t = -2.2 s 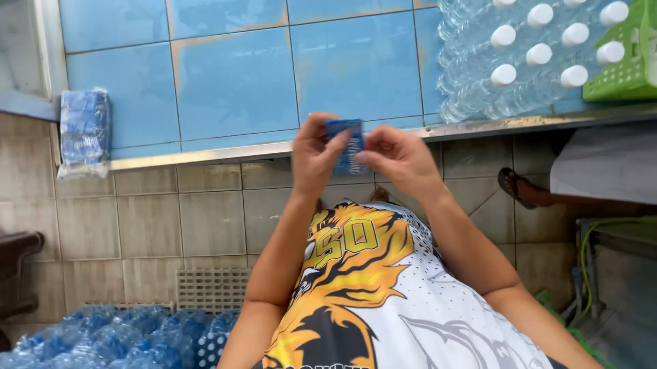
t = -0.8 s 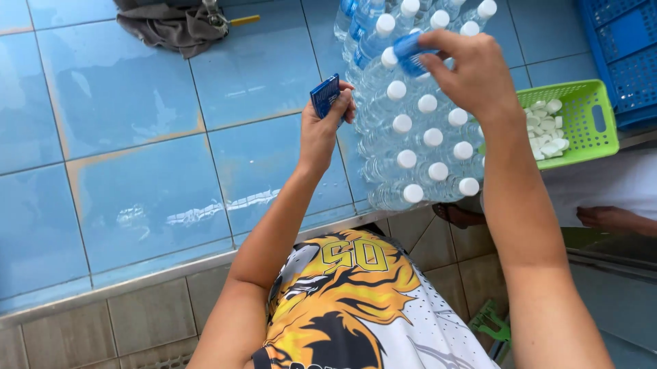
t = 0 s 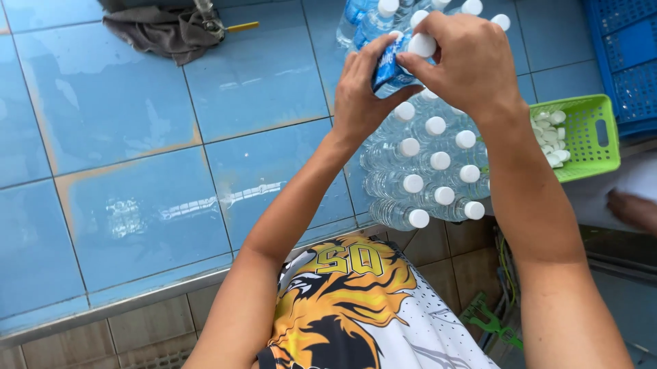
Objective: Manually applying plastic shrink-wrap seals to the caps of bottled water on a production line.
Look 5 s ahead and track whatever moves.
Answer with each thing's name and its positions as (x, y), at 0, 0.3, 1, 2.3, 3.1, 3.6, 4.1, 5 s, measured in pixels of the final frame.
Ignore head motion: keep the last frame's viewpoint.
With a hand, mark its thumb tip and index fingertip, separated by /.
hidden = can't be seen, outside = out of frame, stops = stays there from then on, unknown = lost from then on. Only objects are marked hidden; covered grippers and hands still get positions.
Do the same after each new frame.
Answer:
stack of blue label sleeves: (384, 68) (392, 62) (374, 55) (344, 111) (393, 115) (394, 110) (391, 98) (344, 162)
blue label sleeve: (401, 57) (408, 67) (402, 70) (369, 104) stops
blue label sleeve: hidden hidden hidden (420, 106) (410, 106) (410, 113) (407, 112) (376, 139)
white-capped water bottle: (403, 59) (415, 61) (409, 63) (376, 91) stops
white-capped water bottle: (388, 123) (388, 123) (388, 123) (388, 123) (409, 109) (424, 110) (419, 109) (383, 134)
left hand: (421, 88)/(393, 38) (430, 92)/(409, 31) (406, 90)/(402, 34) (332, 94)/(362, 78) (422, 129)/(406, 86) (422, 139)/(421, 84) (417, 135)/(423, 81) (373, 163)/(366, 154)
right hand: (399, 53)/(419, 35) (412, 47)/(430, 26) (433, 44)/(429, 27) (434, 107)/(429, 101) (406, 100)/(422, 89) (434, 106)/(440, 86) (442, 99)/(440, 81) (378, 172)/(391, 162)

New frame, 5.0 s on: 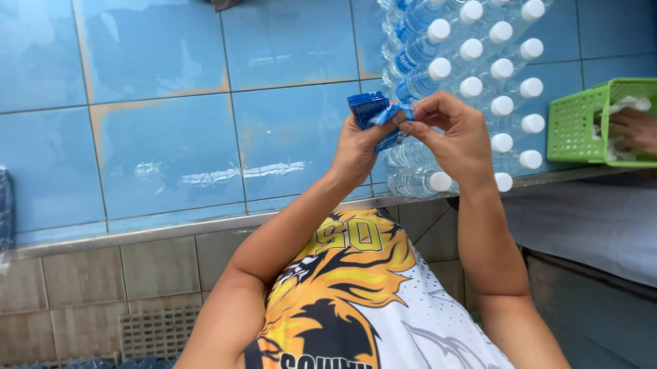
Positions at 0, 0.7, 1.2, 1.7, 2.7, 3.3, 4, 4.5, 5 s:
stack of blue label sleeves: (370, 113) (383, 101) (410, 80) (426, 86) (412, 73) (375, 83) (378, 98) (394, 125) (421, 121)
blue label sleeve: (393, 115) (441, 97) (450, 86) (447, 78) (433, 76) hidden hidden hidden hidden
blue label sleeve: hidden hidden hidden hidden hidden (395, 95) (432, 127) (407, 131) (436, 120)
white-capped water bottle: (409, 123) (409, 123) (423, 105) (441, 83) (449, 68) (412, 102) stops
white-capped water bottle: (408, 155) (408, 155) (408, 155) (408, 155) (408, 155) (408, 155) (408, 155) (412, 132) (447, 118)
left hand: (399, 116)/(393, 107) (400, 103)/(406, 101) (415, 90)/(428, 80) (453, 116)/(452, 55) (439, 87)/(431, 43) (399, 84)/(399, 78) (399, 102)/(403, 103) (423, 153)/(418, 110) (449, 156)/(444, 97)
right hand: (404, 125)/(418, 115) (459, 105)/(455, 91) (430, 73)/(439, 66) (455, 80)/(476, 58) (474, 72)/(473, 49) (410, 107)/(418, 81) (459, 134)/(441, 135) (417, 141)/(424, 122) (456, 113)/(466, 102)

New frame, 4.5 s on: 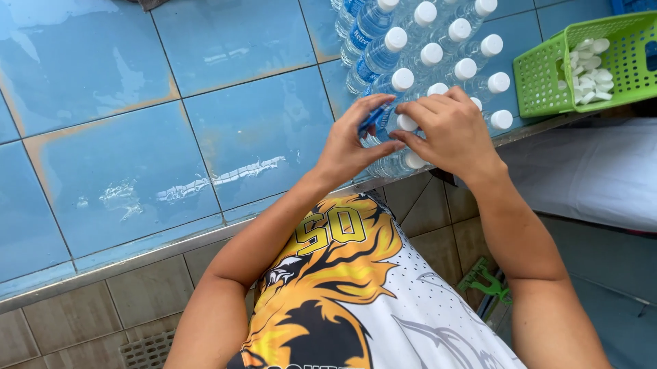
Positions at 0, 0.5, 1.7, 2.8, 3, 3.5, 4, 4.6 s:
stack of blue label sleeves: (371, 119) (398, 112) (347, 105) (364, 126) (370, 137) (425, 158) (412, 155) (414, 154)
blue label sleeve: (385, 123) (414, 112) hidden hidden hidden hidden hidden hidden
blue label sleeve: hidden hidden hidden (403, 158) (395, 158) (453, 158) (435, 166) (434, 166)
white-capped water bottle: (390, 124) (425, 106) (385, 131) (396, 126) stops
white-capped water bottle: (393, 164) (393, 164) (393, 164) (393, 164) (394, 161) (458, 148) (460, 145) (453, 152)
left hand: (405, 144)/(393, 100) (432, 144)/(418, 84) (366, 103)/(369, 102) (384, 127)/(395, 133) (391, 139)/(399, 132) (454, 185)/(452, 126) (443, 186)/(441, 127) (444, 188)/(445, 131)
right hand: (396, 130)/(401, 110) (434, 101)/(443, 88) (399, 129)/(398, 108) (413, 160)/(418, 147) (400, 159)/(411, 145) (464, 139)/(481, 134) (496, 145)/(490, 124) (488, 159)/(471, 134)

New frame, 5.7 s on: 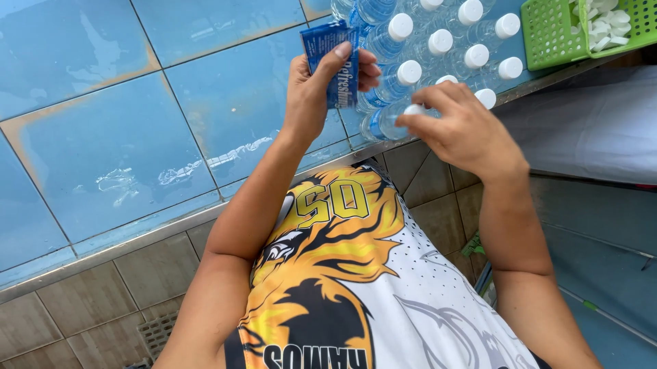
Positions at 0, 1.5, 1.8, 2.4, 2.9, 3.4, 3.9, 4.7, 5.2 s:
stack of blue label sleeves: (334, 62) (384, 62) (391, 74) (489, 40) (481, 45) (404, 54) (454, 15) outside outside
blue label sleeve: (376, 125) (396, 129) (396, 129) hidden hidden hidden hidden hidden hidden
blue label sleeve: hidden (446, 75) (425, 86) (522, 64) (519, 76) (437, 103) hidden hidden hidden
blue label sleeve: hidden hidden hidden hidden hidden hidden (497, 10) (471, 2) (431, 44)
white-capped water bottle: (438, 88) (438, 88) (437, 92) (556, 56) (548, 58) (438, 93) (429, 92) stops
left hand: (345, 51)/(371, 59) (413, 54)/(418, 69) (426, 84)/(423, 81) (527, 97)/(539, 3) (518, 106)/(519, 24) (423, 41)/(431, 33) (502, 23)/(483, 8) outside outside/(437, 0)
right hand: (411, 123)/(406, 117) (449, 90)/(451, 79) (431, 99)/(446, 73) (591, 27)/outside (617, 39)/outside (458, 92)/(449, 77) (488, 44)/(503, 22) (490, 2)/outside (438, 48)/(438, 27)

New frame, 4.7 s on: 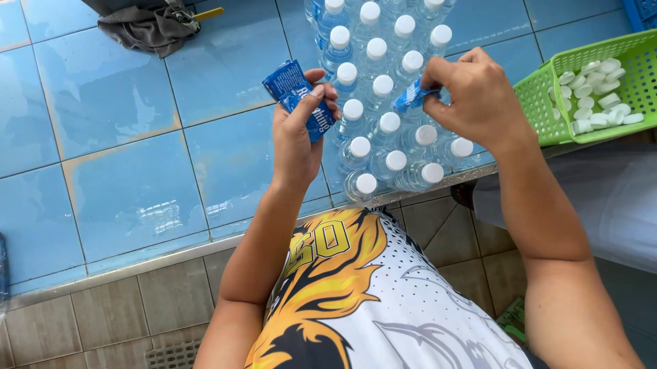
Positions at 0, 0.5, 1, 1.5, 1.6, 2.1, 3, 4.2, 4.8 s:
stack of blue label sleeves: (299, 98) (329, 92) (379, 103) (379, 95) (378, 96) (371, 96) (339, 64) (374, 59) (366, 56)
blue label sleeve: (413, 96) (383, 127) (402, 101) (407, 113) (406, 115) (392, 115) hidden hidden hidden
white-capped water bottle: (382, 133) (381, 133) (408, 101) (419, 95) (417, 95) (407, 106) (375, 130) stops
white-capped water bottle: (376, 97) (376, 97) (376, 97) (376, 97) (376, 97) (376, 97) (376, 97) (402, 55) (403, 52)
left hand: (316, 86)/(323, 77) (356, 94)/(360, 101) (419, 131)/(398, 72) (421, 135)/(404, 71) (416, 137)/(401, 76) (397, 119)/(397, 79) (335, 47)/(367, 58) (420, 88)/(391, 30) (409, 95)/(391, 28)
right hand: (430, 97)/(424, 89) (389, 131)/(388, 114) (394, 96)/(412, 73) (437, 82)/(429, 57) (439, 80)/(426, 59) (430, 107)/(414, 83) (402, 79)/(417, 65) (393, 42)/(411, 21) (421, 22)/(409, 3)

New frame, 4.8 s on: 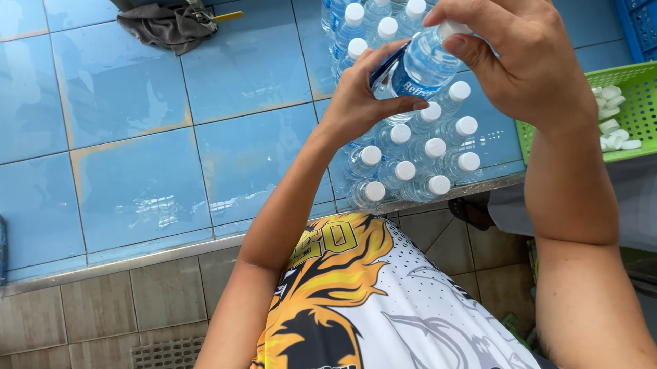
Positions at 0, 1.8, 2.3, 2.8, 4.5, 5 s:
stack of blue label sleeves: (386, 67) (317, 22) (366, 30) (414, 8) (340, 29) (361, 14)
blue label sleeve: hidden (376, 48) (400, 25) outside hidden hidden
white-capped water bottle: (423, 66) (383, 101) stops
white-capped water bottle: (383, 70) (383, 70) (403, 38) outside hidden (387, 64)
left hand: (425, 106)/(412, 41) (333, 28)/(345, 14) (389, 34)/(384, 31) (452, 23)/outside (334, 2)/outside (381, 17)/(373, 11)
right hand: (446, 39)/(435, 20) (386, 37)/(363, 36) unknown

